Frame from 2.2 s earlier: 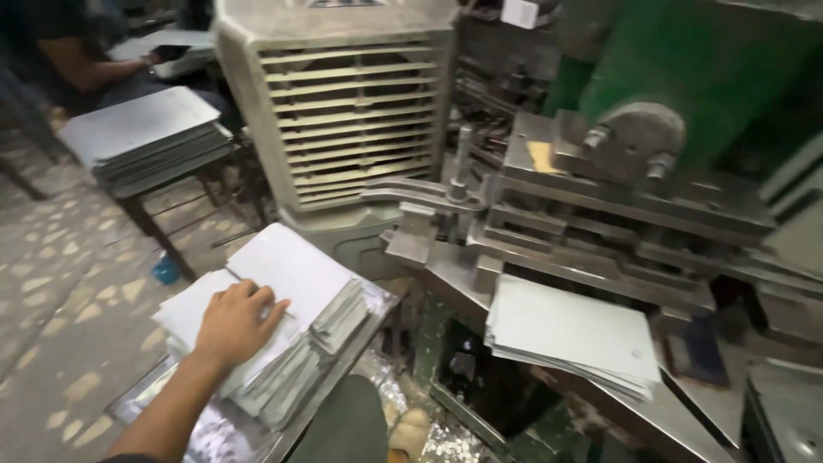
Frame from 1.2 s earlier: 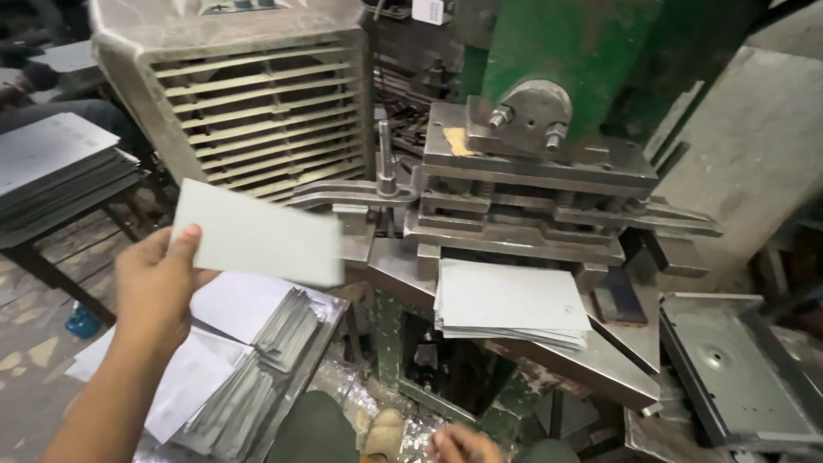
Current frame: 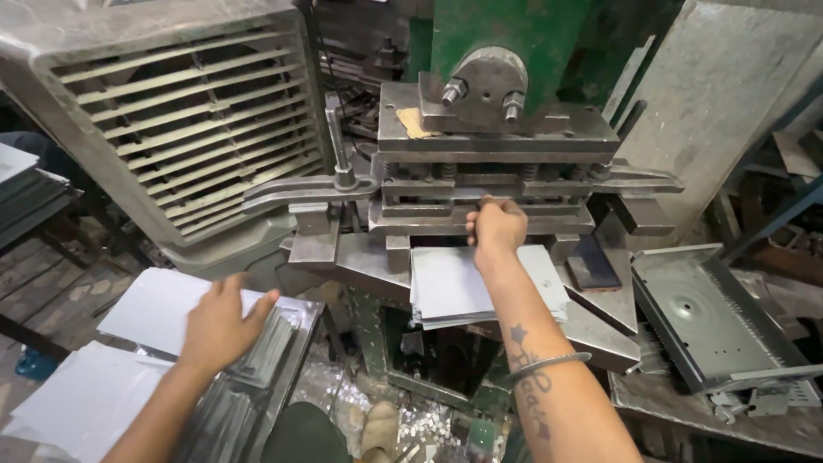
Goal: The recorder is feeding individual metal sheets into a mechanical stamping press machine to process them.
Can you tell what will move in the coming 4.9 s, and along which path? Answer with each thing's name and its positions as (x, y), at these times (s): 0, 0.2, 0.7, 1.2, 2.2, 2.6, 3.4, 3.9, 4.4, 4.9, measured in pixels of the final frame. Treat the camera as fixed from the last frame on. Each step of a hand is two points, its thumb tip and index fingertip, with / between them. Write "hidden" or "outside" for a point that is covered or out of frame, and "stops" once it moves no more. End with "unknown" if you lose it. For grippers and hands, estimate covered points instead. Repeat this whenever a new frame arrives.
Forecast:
grey rectangular metal sheet: (473, 194) (473, 195) (475, 195) (478, 223) (486, 287) stops
grey rectangular metal sheet: (174, 311) (174, 311) (174, 311) (174, 311) (179, 280) (165, 295) (476, 232) (463, 208) (476, 197) (477, 197)
left hand: (273, 297)/(247, 282) (260, 351)/(213, 311) (238, 351)/(213, 321) (233, 344)/(213, 319) (167, 303)/(159, 290) (197, 310)/(195, 294) (400, 232)/(404, 234) (397, 216)/(413, 226) (275, 248)/(282, 250) (254, 340)/(208, 305)
right hand: (487, 200)/(481, 204) (489, 200)/(476, 206) (490, 198)/(476, 206) (486, 201)/(475, 202) (486, 330)/(476, 349) (481, 363)/(471, 380) (478, 271)/(465, 269) (460, 215)/(454, 220) (483, 205)/(478, 207) (490, 202)/(477, 211)

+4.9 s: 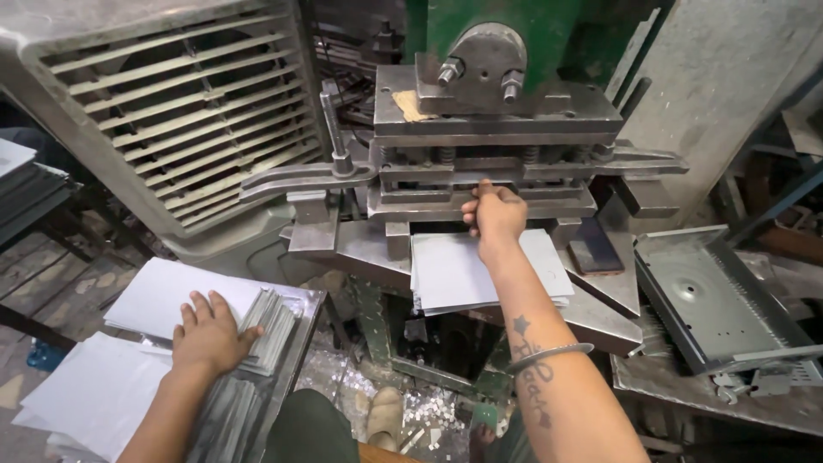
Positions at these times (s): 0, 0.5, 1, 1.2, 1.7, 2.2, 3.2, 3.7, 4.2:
grey rectangular metal sheet: (476, 177) (479, 177) (483, 176) (485, 200) (491, 265) stops
grey rectangular metal sheet: (183, 297) (183, 297) (183, 297) (183, 297) (186, 302) (253, 235) (473, 183) stops
left hand: (257, 326)/(211, 292) (262, 327)/(218, 292) (260, 326)/(217, 291) (259, 325)/(218, 292) (257, 323)/(218, 296) (146, 244)/(167, 247) (353, 242)/(364, 243) (290, 328)/(236, 295) (277, 340)/(234, 296)
right hand: (488, 182)/(476, 192) (491, 182)/(479, 192) (491, 181)/(479, 186) (491, 178)/(483, 178) (496, 293)/(485, 298) (469, 307)/(456, 314) (457, 190)/(451, 194) (469, 189)/(466, 190) (496, 185)/(489, 186)

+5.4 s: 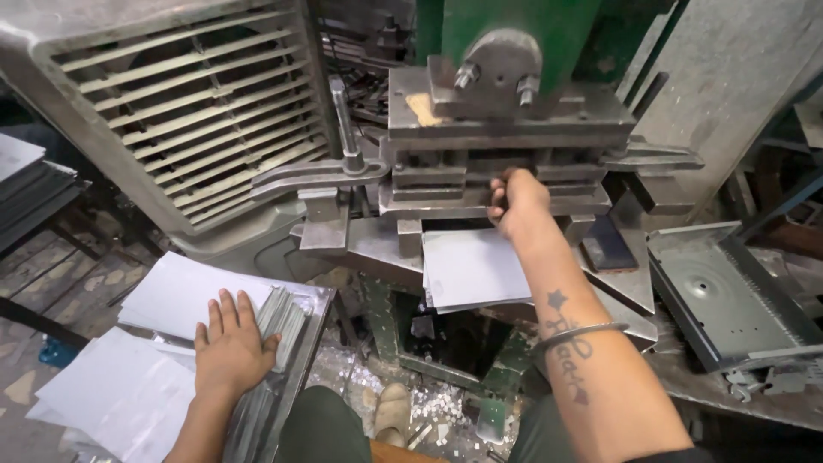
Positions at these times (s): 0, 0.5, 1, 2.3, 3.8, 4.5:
grey rectangular metal sheet: (194, 295) (204, 298) (201, 289) (492, 216) (488, 175) (492, 174)
left hand: (273, 336)/(237, 295) (260, 330)/(244, 296) (239, 323)/(230, 284) (411, 198)/(407, 203) (266, 333)/(234, 291) (266, 331)/(232, 293)
right hand: (511, 177)/(504, 173) (511, 299)/(503, 302) (506, 307)/(493, 326) (491, 248)/(480, 252) (502, 177)/(488, 187) (503, 179)/(490, 186)

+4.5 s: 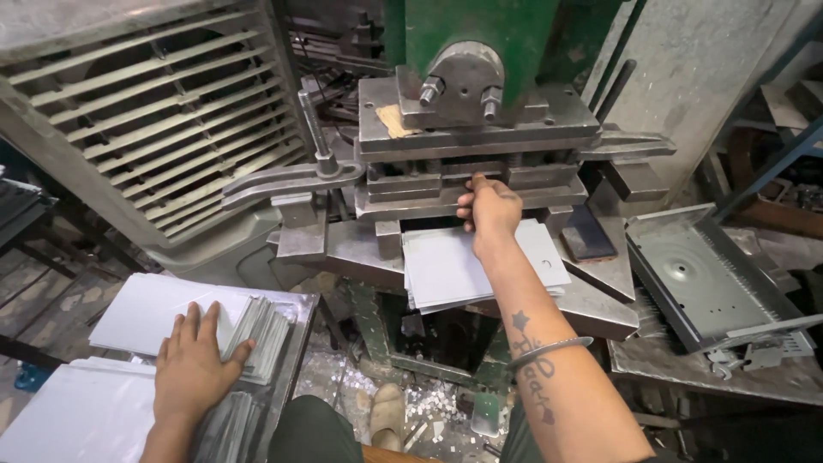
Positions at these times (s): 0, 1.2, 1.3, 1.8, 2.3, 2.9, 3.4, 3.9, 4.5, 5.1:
grey rectangular metal sheet: (471, 171) (476, 263) (476, 263) (476, 263) (476, 263) (476, 263) (476, 263) (476, 263) (476, 263) hidden
grey rectangular metal sheet: (168, 314) (179, 311) (182, 299) (405, 251) (454, 186) (465, 171) (465, 173) (466, 173) (474, 215) (482, 262)
left hand: (250, 343)/(212, 307) (250, 328)/(235, 305) (213, 308)/(204, 285) (313, 255)/(323, 243) (390, 206)/(397, 205) (247, 344)/(207, 310) (249, 342)/(207, 310) (249, 344)/(207, 309) (249, 342)/(206, 308) (254, 348)/(232, 314)
right hand: (482, 176)/(470, 184) (463, 346)/(454, 366) (464, 347)/(453, 367) (442, 310)/(434, 299) (461, 195)/(452, 202) (479, 178)/(468, 177) (468, 179)/(460, 186) (467, 179)/(459, 186) (468, 172)/(463, 170) (484, 286)/(476, 312)

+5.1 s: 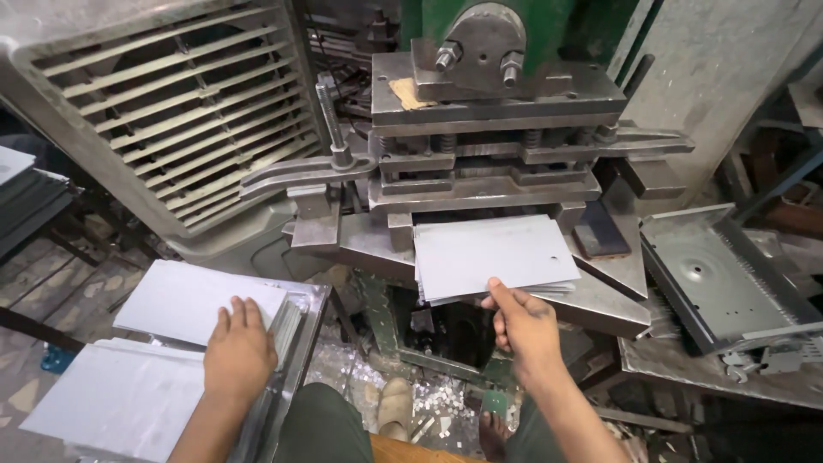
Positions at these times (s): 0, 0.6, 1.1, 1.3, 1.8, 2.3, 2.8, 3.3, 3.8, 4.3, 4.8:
grey rectangular metal sheet: (201, 301) (394, 227) (473, 171) (482, 163) (478, 162) (484, 166) (500, 192) (495, 255) stops
grey rectangular metal sheet: hidden (187, 298) (187, 298) (187, 298) (187, 298) (187, 298) (187, 298) (180, 292) (308, 209) (476, 188) (483, 161)
left hand: (266, 335)/(245, 301) (304, 226)/(315, 221) (410, 193)/(422, 201) (350, 240)/(361, 236) (263, 299)/(224, 285) (266, 323)/(228, 290) (266, 321)/(229, 291) (228, 295)/(208, 282) (209, 242)/(233, 244) (405, 177)/(409, 189) (323, 229)/(336, 229)
right hand: (497, 281)/(488, 306) (456, 300)/(443, 285) (472, 180)/(465, 186) (458, 174)/(456, 173) (491, 170)/(480, 178) (495, 170)/(484, 178) (504, 224)/(500, 223) (507, 280)/(499, 300) (463, 289)/(448, 290) (489, 209)/(487, 214) (465, 176)/(463, 174)

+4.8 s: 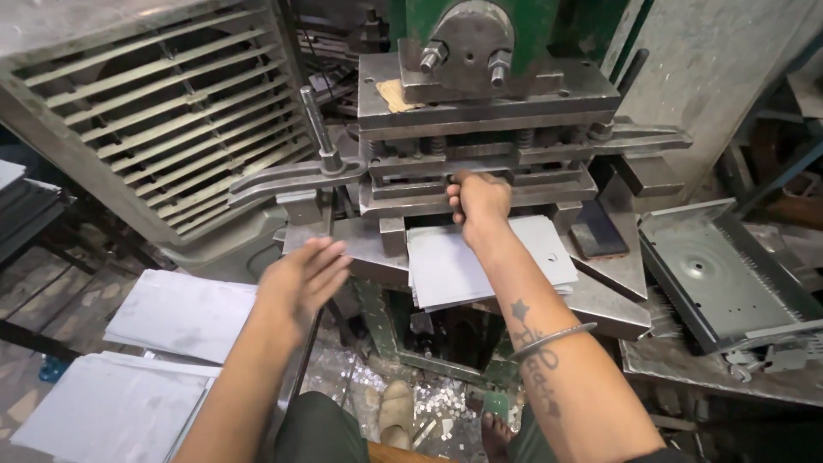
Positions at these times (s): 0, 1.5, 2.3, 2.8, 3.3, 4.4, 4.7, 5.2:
grey rectangular metal sheet: (476, 166) (473, 169) (480, 263) (482, 266) stops
grey rectangular metal sheet: (181, 315) (187, 321) (174, 312) (180, 320) (161, 274) (481, 158) stops
left hand: (311, 242)/(325, 240) (258, 356)/(227, 316) (261, 348)/(229, 312) (261, 356)/(230, 319) (104, 274)/(101, 291) (256, 306)/(269, 302) (237, 350)/(203, 337) (243, 351)/(204, 342)
right hand: (457, 181)/(456, 179) (480, 183)/(471, 180) (482, 302)/(473, 307) (501, 296)/(494, 293) (513, 349)/(506, 367) (476, 193)/(469, 186) (485, 178)/(470, 188) (478, 186)/(470, 188)

